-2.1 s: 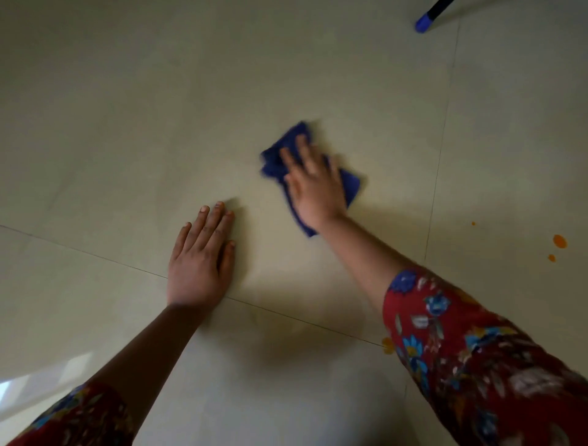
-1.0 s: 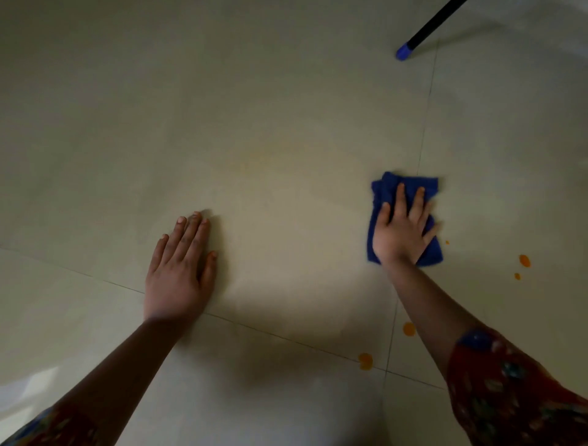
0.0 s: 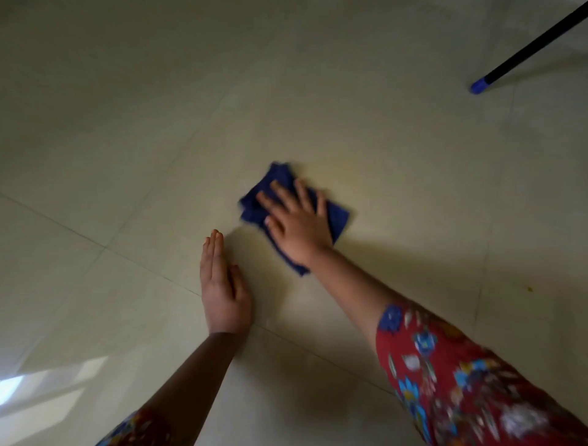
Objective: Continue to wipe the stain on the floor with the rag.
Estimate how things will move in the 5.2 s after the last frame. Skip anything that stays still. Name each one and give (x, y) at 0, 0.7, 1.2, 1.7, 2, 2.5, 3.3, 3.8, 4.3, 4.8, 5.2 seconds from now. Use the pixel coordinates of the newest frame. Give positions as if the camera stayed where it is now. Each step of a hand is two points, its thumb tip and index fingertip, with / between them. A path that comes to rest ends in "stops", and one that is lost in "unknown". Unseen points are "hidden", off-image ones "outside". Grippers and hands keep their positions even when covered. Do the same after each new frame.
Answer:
blue rag: (292, 216) (356, 355) (426, 414) (486, 443) (452, 370) (473, 358) (537, 387) (578, 328) outside outside outside
left hand: (229, 266)/(216, 236) (251, 270)/(249, 241) (331, 323)/(321, 278) (385, 361)/(380, 305) (389, 377)/(385, 322) (394, 385)/(385, 322) (468, 407)/(443, 333) (552, 438)/(511, 341) outside/(507, 342) outside/(502, 342) outside/(499, 341)
right hand: (268, 217)/(263, 192) (331, 368)/(315, 332) (405, 420)/(393, 375) (455, 429)/(461, 385) (421, 361)/(429, 324) (438, 348)/(449, 313) (512, 397)/(496, 348) (551, 319)/(551, 291) outside outside outside

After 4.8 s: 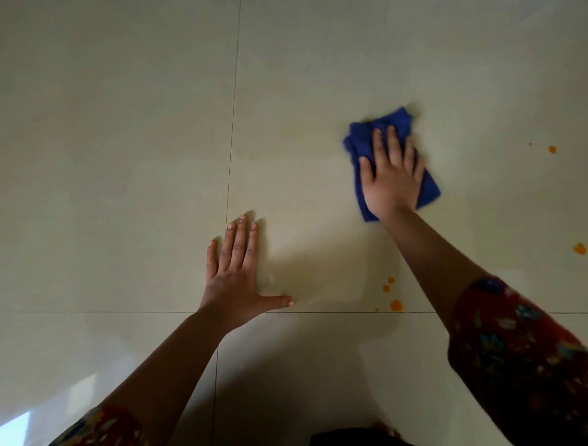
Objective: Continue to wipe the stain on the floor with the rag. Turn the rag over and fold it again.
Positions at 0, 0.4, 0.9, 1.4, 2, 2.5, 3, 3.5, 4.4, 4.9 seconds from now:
blue rag: (390, 164) (359, 162) (254, 160) (393, 187) (392, 320) (388, 334) (441, 334) (412, 320) (446, 232) (345, 274)
left hand: (296, 300)/(252, 223) (297, 299)/(252, 224) (295, 297)/(249, 220) (296, 301)/(251, 223) (298, 301)/(252, 222) (315, 315)/(279, 230) (333, 342)/(305, 252) (286, 287)/(276, 241) (299, 269)/(304, 245) (335, 229)/(341, 242)
right hand: (364, 159)/(379, 135) (335, 161)/(341, 136) (233, 172)/(227, 145) (368, 186)/(371, 159) (374, 334)/(354, 307) (375, 354)/(351, 329) (418, 341)/(404, 306) (397, 326)/(381, 296) (427, 225)/(430, 200) (356, 261)/(333, 243)

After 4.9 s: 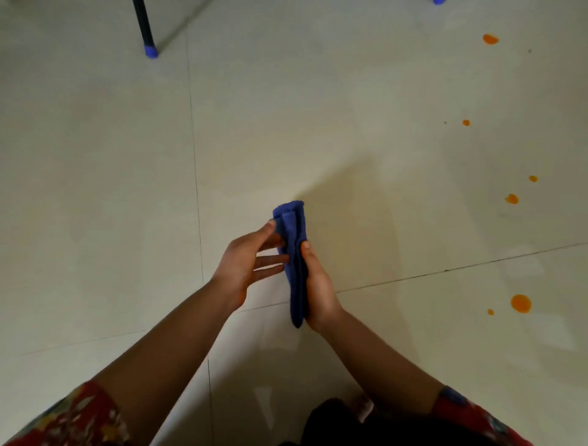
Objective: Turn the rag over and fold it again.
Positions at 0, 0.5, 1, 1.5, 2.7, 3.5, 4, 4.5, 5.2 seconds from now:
blue rag: (293, 257) (319, 223) (316, 196) (282, 188) (293, 236) (283, 220) (289, 199) (295, 244) (289, 242)
left hand: (273, 221)/(285, 232) (239, 211)/(243, 202) (289, 192)/(291, 200) (265, 178)/(273, 170) (222, 218)/(223, 233) (195, 217)/(172, 192) (189, 205)/(187, 202) (246, 198)/(261, 206) (271, 213)/(282, 218)
right hand: (300, 245)/(280, 235) (371, 215)/(358, 201) (351, 141)/(341, 152) (363, 189)/(357, 155) (357, 187)/(350, 194) (366, 198)/(375, 184) (392, 184)/(389, 186) (338, 192)/(340, 190) (345, 213)/(322, 216)

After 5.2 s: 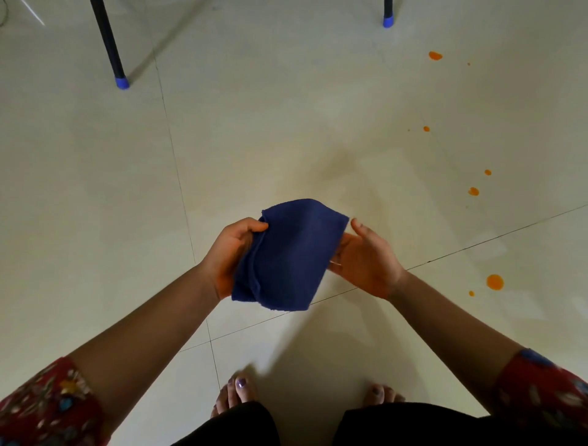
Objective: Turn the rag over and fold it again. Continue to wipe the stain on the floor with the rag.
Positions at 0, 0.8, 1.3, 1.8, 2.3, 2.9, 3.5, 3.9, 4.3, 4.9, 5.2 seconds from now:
blue rag: (289, 255) (528, 269) (441, 277) (470, 267) (463, 264) (508, 299) (538, 242) (541, 237) (499, 233) (499, 210) (430, 210)
left hand: (269, 230)/(281, 233) (377, 239)/(387, 228) (388, 255)/(392, 252) (407, 232)/(402, 205) (413, 230)/(403, 208) (421, 230)/(407, 211) (426, 211)/(411, 186) (424, 215)/(407, 186) (427, 211)/(411, 184) (420, 208)/(407, 185) (367, 187)/(371, 154)
right hand: (339, 222)/(315, 227) (563, 254)/(556, 232) (439, 278)/(435, 249) (449, 262)/(446, 237) (444, 265)/(433, 242) (486, 304)/(466, 279) (516, 235)/(507, 214) (517, 229)/(513, 209) (477, 230)/(466, 210) (477, 203)/(468, 184) (413, 217)/(400, 197)

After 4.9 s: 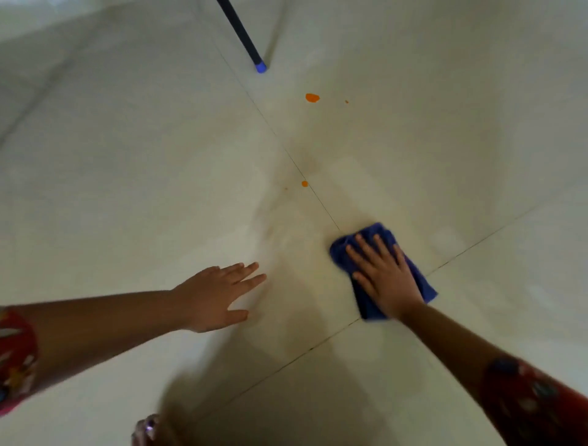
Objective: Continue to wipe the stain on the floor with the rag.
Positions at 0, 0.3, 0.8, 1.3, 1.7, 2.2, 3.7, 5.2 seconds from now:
blue rag: (380, 271) (315, 278) (282, 254) (275, 226) (308, 219) (340, 192) (352, 147) (304, 123)
left hand: (255, 319)/(268, 269) (233, 273)/(236, 231) (222, 263)/(219, 229) (213, 262)/(220, 237) (239, 219)/(226, 194) (255, 217)/(232, 192) (287, 168)/(274, 145) (287, 169)/(274, 146)
right hand: (355, 268)/(351, 242) (297, 291)/(286, 265) (274, 260)/(264, 241) (260, 240)/(256, 213) (295, 230)/(281, 211) (316, 198)/(316, 179) (331, 147)/(332, 129) (285, 125)/(281, 114)

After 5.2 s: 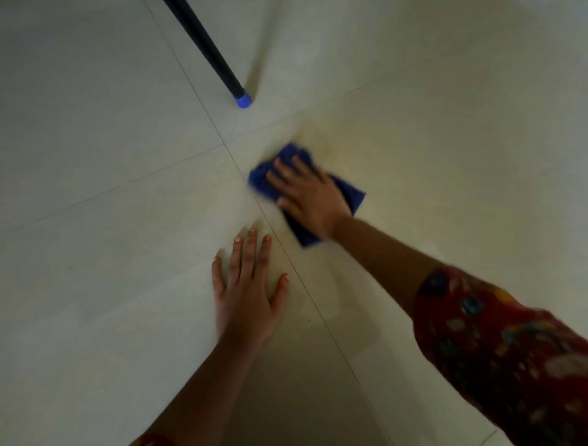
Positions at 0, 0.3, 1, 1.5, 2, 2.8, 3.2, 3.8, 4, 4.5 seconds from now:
blue rag: (305, 193) (397, 185) (366, 322) (387, 261) (393, 209) (338, 143) (246, 178) (402, 232) (327, 236) (279, 248)
left hand: (282, 274)/(262, 235) (283, 274)/(263, 235) (281, 275)/(263, 238) (282, 275)/(263, 236) (283, 275)/(264, 236) (283, 275)/(263, 237) (282, 274)/(261, 237) (283, 274)/(263, 237) (271, 274)/(260, 237) (200, 328)/(152, 296)
right hand: (278, 199)/(271, 175) (373, 171)/(380, 147) (340, 330)/(329, 293) (364, 262)/(357, 234) (367, 210)/(361, 184) (310, 140)/(315, 117) (221, 192)/(214, 169) (374, 220)/(388, 194) (299, 235)/(305, 204) (247, 258)/(248, 224)

